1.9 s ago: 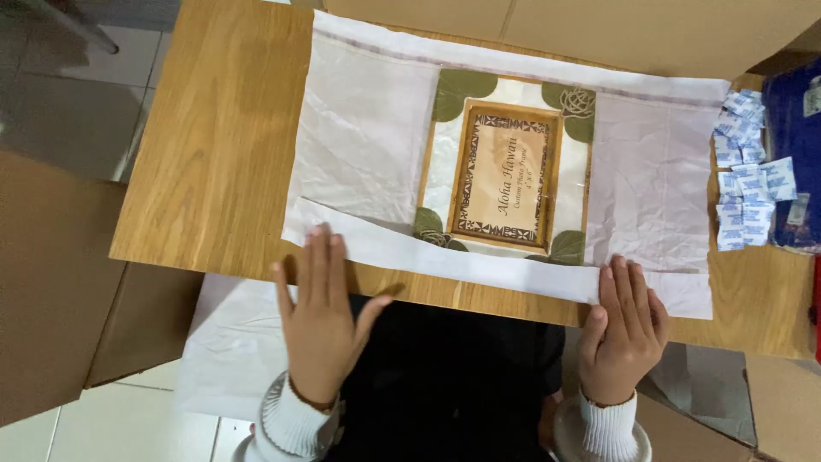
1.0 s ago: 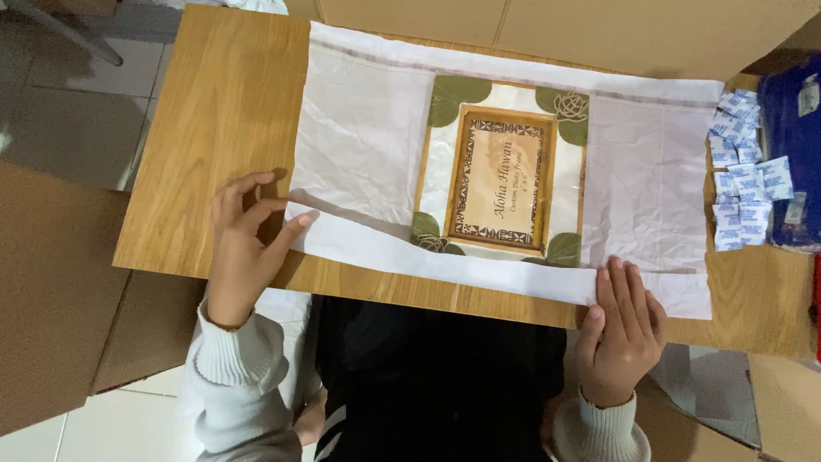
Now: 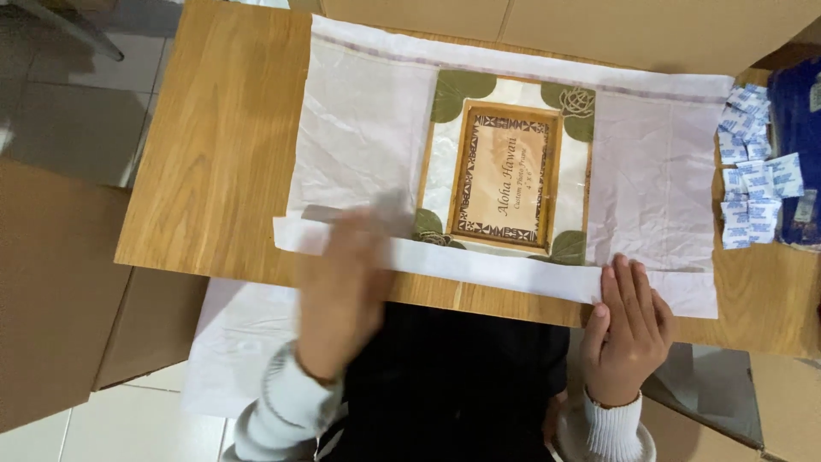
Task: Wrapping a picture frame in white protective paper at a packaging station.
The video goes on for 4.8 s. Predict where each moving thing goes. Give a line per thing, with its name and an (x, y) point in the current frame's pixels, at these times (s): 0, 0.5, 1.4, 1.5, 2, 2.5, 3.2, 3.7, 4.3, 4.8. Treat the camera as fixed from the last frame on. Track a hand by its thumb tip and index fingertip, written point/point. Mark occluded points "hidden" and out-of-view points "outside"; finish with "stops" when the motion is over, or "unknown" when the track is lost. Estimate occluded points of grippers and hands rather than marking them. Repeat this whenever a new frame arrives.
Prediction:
left hand: (376, 262)/(385, 228) (398, 290)/(364, 241) (372, 308)/(294, 241) (414, 318)/(373, 252) (341, 286)/(291, 240) (341, 294)/(302, 230) (328, 291)/(297, 238) (399, 295)/(376, 227) (329, 279)/(312, 243) (310, 272)/(310, 247)
right hand: (608, 305)/(606, 267) (603, 302)/(603, 267) (605, 303)/(605, 266) (606, 301)/(604, 266) (606, 302)/(604, 266) (607, 303)/(606, 267) (609, 302)/(607, 267) (608, 304)/(605, 266) (604, 303)/(604, 265) (677, 328)/(681, 284)

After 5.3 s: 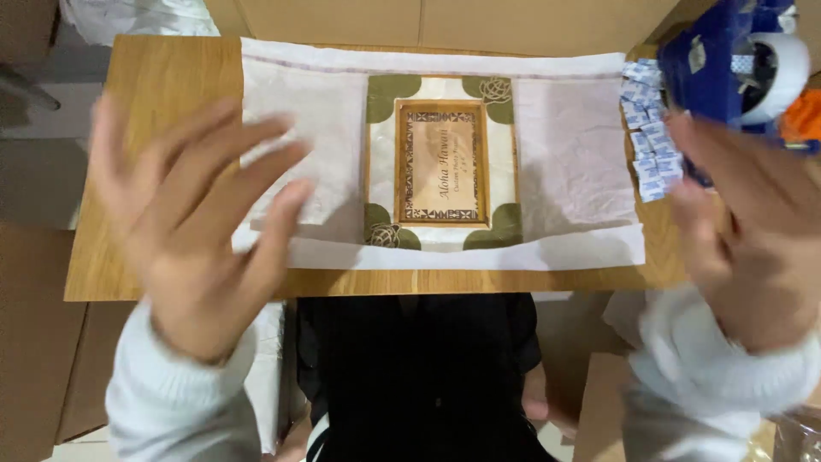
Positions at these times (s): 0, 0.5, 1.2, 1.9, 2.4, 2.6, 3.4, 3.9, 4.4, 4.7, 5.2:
left hand: (303, 171)/(303, 154) (395, 20)/(374, 57) (365, 58)/(365, 42) (367, 64)/(369, 64) (374, 60)/(372, 62) (364, 63)/(371, 72) (362, 78)/(365, 77) (387, 75)/(367, 78) (371, 93)/(421, 67) stops
right hand: (680, 180)/(675, 123) (498, 12)/(545, 68) (522, 65)/(529, 48) (545, 49)/(549, 48) (512, 63)/(516, 63) (513, 77)/(518, 76) (520, 84)/(520, 88) (490, 78)/(525, 88) (462, 96)/(479, 52) (540, 89)/(515, 63) (610, 81)/(603, 67)

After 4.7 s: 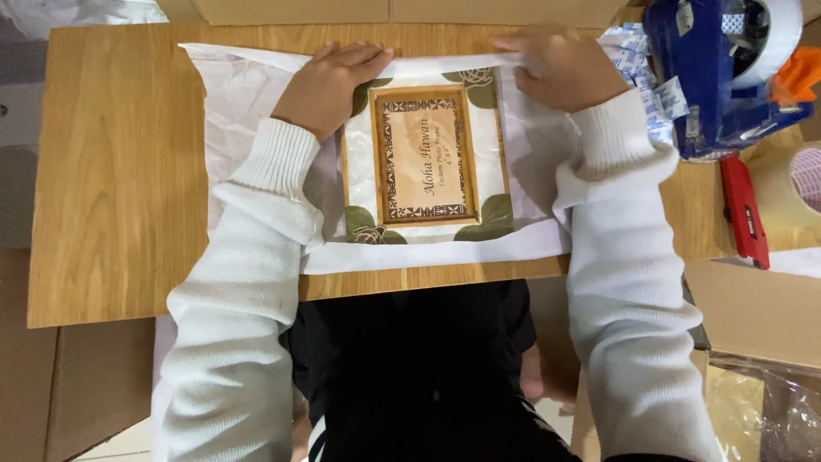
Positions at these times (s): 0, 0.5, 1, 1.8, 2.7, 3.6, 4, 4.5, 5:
right hand: (523, 66)/(494, 39) (596, 48)/(587, 33) (487, 36)/(509, 56) (577, 47)/(583, 48) (485, 42)/outside unknown

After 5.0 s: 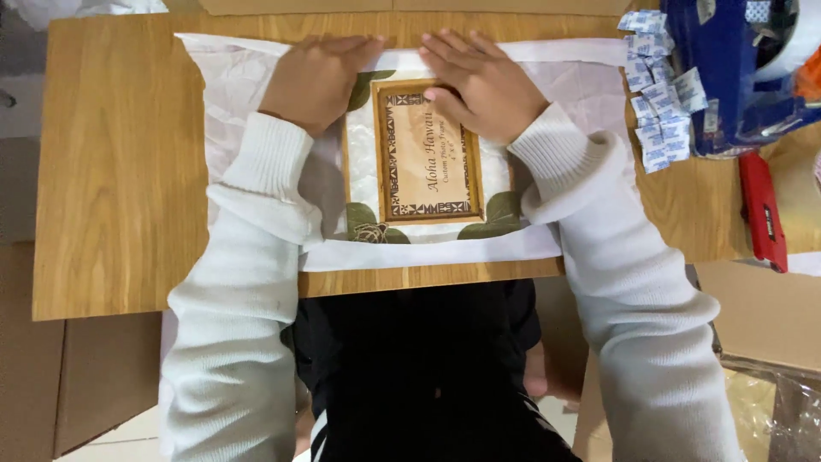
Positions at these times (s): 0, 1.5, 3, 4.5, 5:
left hand: (350, 72)/(382, 42) (166, 65)/(204, 65) (209, 39)/(192, 67) unknown

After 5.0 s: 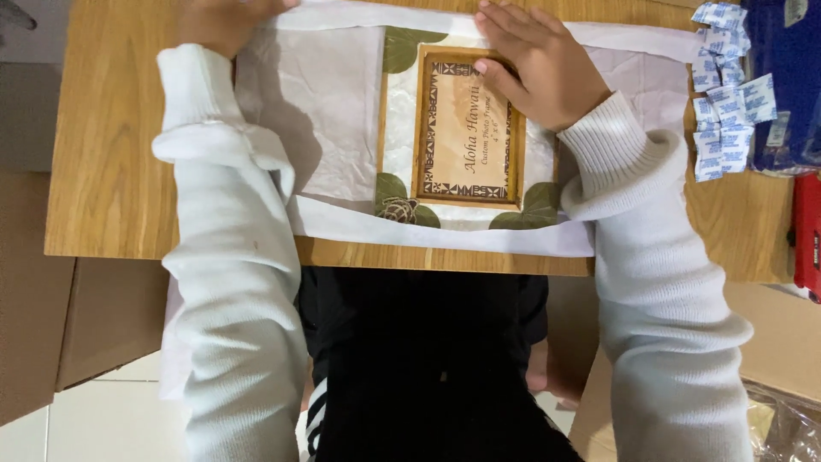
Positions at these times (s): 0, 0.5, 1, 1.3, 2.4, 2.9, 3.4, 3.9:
white wrapping paper sheet: (464, 241) (464, 239) (464, 238) (457, 243) (446, 243) stops
right hand: (479, 65)/(478, 18) (479, 62)/(476, 17) (487, 60)/(478, 15) (560, 27)/(552, 5) (675, 17)/(697, 27) (661, 22)/(705, 27) (656, 32)/(689, 37) (659, 36)/(669, 38)

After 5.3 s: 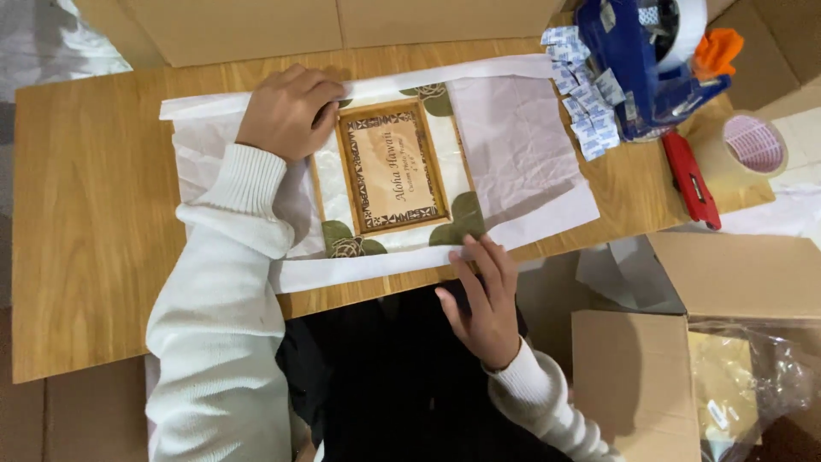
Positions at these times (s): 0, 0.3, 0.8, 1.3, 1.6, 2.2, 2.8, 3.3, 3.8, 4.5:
white wrapping paper sheet: (408, 259) (406, 253) (402, 258) (410, 258) (411, 256) (412, 261) (412, 260) (396, 257) (381, 220) (384, 220)
picture frame with green leaf corners: (393, 167) (393, 167) (393, 167) (393, 167) (393, 167) (393, 167) (393, 167) (386, 179) (365, 142) (366, 143)
left hand: (335, 102)/(344, 94) (345, 104)/(356, 89) (429, 81)/(381, 86) (439, 82)/(451, 70) (436, 83)/(454, 74) (441, 84)/(447, 73) (442, 84)/(442, 70) (406, 105)/(418, 86) (389, 79)/(402, 56) (395, 46)/(403, 46)
right hand: (437, 287)/(451, 252) (442, 274)/(449, 236) (469, 246)/(465, 239) (471, 251)/(523, 234) (465, 248)/(516, 233) (472, 249)/(496, 267) (491, 261)/(511, 249) (452, 252)/(448, 247) (440, 208)/(430, 208) (464, 223)/(439, 204)

